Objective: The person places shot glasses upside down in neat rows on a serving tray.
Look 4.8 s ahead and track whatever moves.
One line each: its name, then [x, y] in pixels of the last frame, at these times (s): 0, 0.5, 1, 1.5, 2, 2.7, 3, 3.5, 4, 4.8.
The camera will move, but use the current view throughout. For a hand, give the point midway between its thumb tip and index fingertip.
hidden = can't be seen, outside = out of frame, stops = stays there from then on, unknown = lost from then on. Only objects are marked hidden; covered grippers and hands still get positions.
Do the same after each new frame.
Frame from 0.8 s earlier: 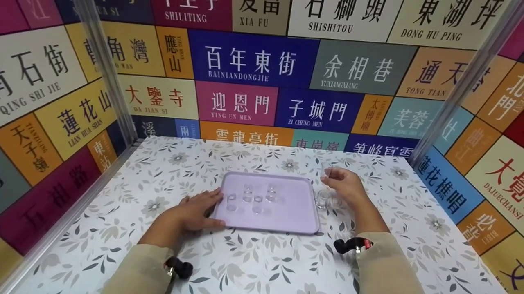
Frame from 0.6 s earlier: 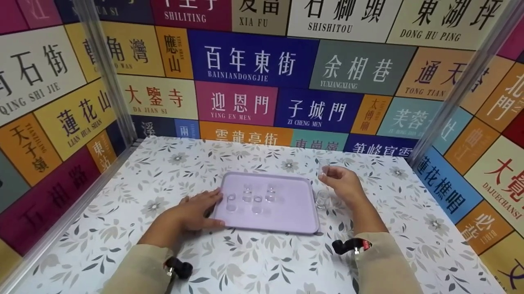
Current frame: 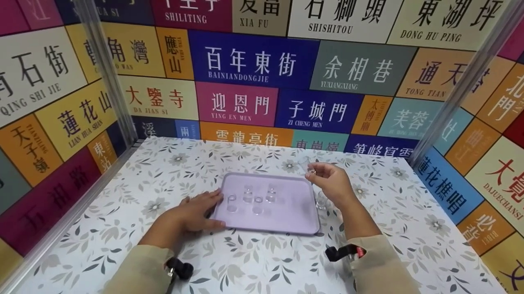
clear shot glass: [311, 170] [294, 177] [293, 189] [290, 199] [287, 207] stops
right hand: [312, 167] [303, 174] [295, 185] [292, 193] [289, 200] [301, 183] [320, 176] [333, 181] [330, 196] [325, 200]

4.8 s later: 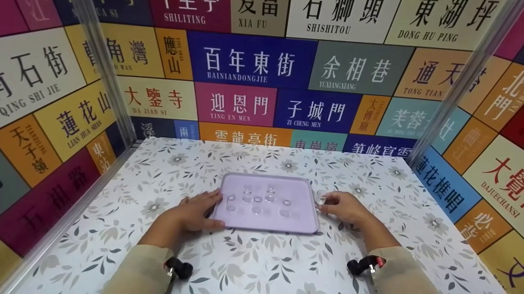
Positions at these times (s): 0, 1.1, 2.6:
clear shot glass: [319, 203] [326, 180] [302, 186]
right hand: [324, 199] [329, 176] [305, 179]

